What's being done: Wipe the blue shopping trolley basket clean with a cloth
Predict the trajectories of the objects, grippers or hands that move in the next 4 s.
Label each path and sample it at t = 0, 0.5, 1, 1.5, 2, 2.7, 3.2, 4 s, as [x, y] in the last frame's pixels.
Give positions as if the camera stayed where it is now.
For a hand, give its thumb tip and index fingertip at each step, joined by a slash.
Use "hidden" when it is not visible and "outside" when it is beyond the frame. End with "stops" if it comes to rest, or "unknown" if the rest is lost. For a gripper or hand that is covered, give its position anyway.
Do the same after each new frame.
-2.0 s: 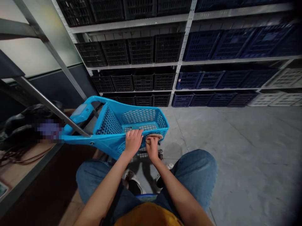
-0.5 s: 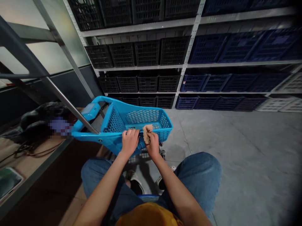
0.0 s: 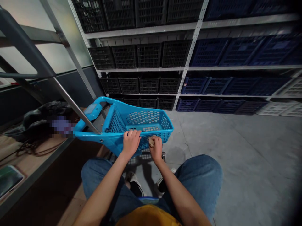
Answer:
beige cloth: [152, 141] [154, 146] [151, 144] [150, 135] [149, 143] [151, 139] [153, 146] [157, 136]
right hand: [152, 143]/[151, 139] [154, 151]/[152, 148] [153, 150]/[150, 146] [151, 141]/[149, 136] [153, 146]/[150, 141] [154, 141]/[151, 136] [155, 149]/[152, 146] [157, 137]/[157, 134]

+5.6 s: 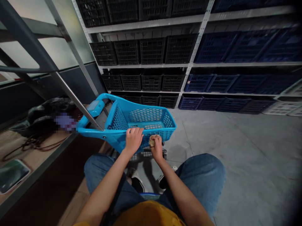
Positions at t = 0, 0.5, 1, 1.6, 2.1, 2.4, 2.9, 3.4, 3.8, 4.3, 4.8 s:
blue shopping trolley: [133, 124] [133, 124] [132, 124] [132, 124] [133, 124] [132, 125] [131, 125] [136, 124] [142, 123] stops
beige cloth: [152, 141] [147, 141] [162, 140] [168, 140] [152, 137] [145, 128] [138, 132] [132, 129] [161, 125] [158, 126] [126, 127]
left hand: [142, 135]/[144, 130] [143, 135]/[144, 130] [142, 137]/[144, 129] [143, 136]/[144, 129] [141, 135]/[144, 129] [127, 135]/[130, 128] [121, 135]/[122, 130] [127, 130]/[128, 127] [135, 130]/[136, 127] [132, 133]/[133, 128] [118, 130]/[111, 127]
right hand: [154, 144]/[152, 139] [151, 145]/[149, 142] [161, 144]/[161, 141] [168, 142]/[168, 141] [152, 138]/[152, 136] [150, 135]/[149, 132] [144, 136]/[139, 135] [135, 132]/[135, 132] [161, 126]/[161, 128] [161, 128]/[161, 131] [131, 130]/[130, 131]

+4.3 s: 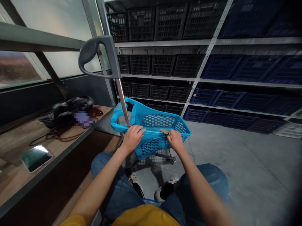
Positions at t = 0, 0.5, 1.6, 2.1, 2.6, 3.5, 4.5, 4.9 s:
blue shopping trolley: [151, 128] [152, 128] [160, 123] [161, 124] stops
beige cloth: [166, 132] [136, 129] [159, 128] [158, 129] [154, 129] [167, 118] [149, 126] [168, 131]
left hand: [142, 135]/[144, 130] [130, 130]/[124, 127] [144, 126]/[141, 123] [145, 127]/[143, 124] [142, 127]/[139, 124] [144, 128]/[141, 125] [143, 129]/[141, 126] [141, 128]/[139, 124]
right hand: [168, 134]/[168, 137] [141, 132]/[140, 133] [161, 126]/[159, 127] [160, 126]/[158, 127] [158, 128]/[156, 128] [170, 119]/[168, 117] [153, 127]/[151, 123] [169, 131]/[167, 131]

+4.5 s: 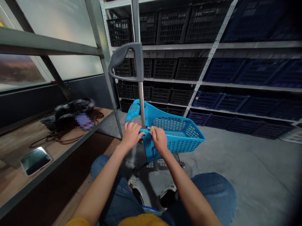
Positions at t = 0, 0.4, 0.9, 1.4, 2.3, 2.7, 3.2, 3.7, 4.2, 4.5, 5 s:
beige cloth: [150, 130] [170, 135] [142, 130] [169, 135] [162, 134] [169, 138] [165, 136] [160, 136] [160, 136] [156, 136] [155, 135]
left hand: [144, 133]/[142, 129] [142, 132]/[140, 128] [143, 136]/[129, 130] [143, 137]/[141, 134] [146, 140]/[145, 138] stops
right hand: [155, 132]/[153, 127] [171, 136]/[169, 135] [147, 133]/[144, 127] [171, 137]/[168, 132] [160, 139]/[159, 135] [168, 142]/[165, 139] [163, 142]/[161, 136] [158, 143]/[156, 136] [157, 142]/[155, 136] [155, 143]/[153, 137] [154, 143]/[153, 137]

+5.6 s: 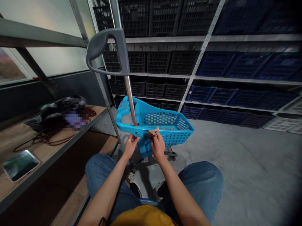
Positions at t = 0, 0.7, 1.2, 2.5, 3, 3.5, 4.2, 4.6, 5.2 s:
beige cloth: [154, 132] [169, 133] [157, 135] [147, 137] [148, 140] [167, 137] [164, 137] [147, 137] [155, 139]
right hand: [154, 139]/[152, 133] [169, 138]/[168, 133] [156, 142]/[155, 136] [148, 143]/[145, 139] [148, 146]/[145, 141] [163, 141]/[164, 135] [160, 142]/[163, 134] [145, 144]/[145, 135] [152, 146]/[154, 138]

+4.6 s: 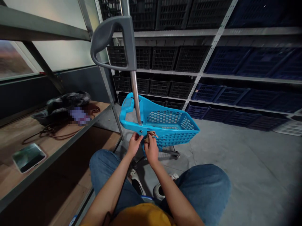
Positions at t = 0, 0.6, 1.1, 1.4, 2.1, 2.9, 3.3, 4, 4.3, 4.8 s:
beige cloth: [151, 136] [159, 139] [156, 136] [151, 144] [151, 137] [151, 142] [165, 134] [161, 136] [153, 143] [150, 148]
right hand: [149, 143]/[148, 134] [156, 145]/[158, 137] [155, 143]/[154, 135] [152, 150]/[150, 142] [150, 143]/[148, 137] [153, 146]/[151, 142] [164, 138]/[164, 134] [160, 142]/[159, 137] [155, 149]/[153, 143] [151, 152]/[147, 148]

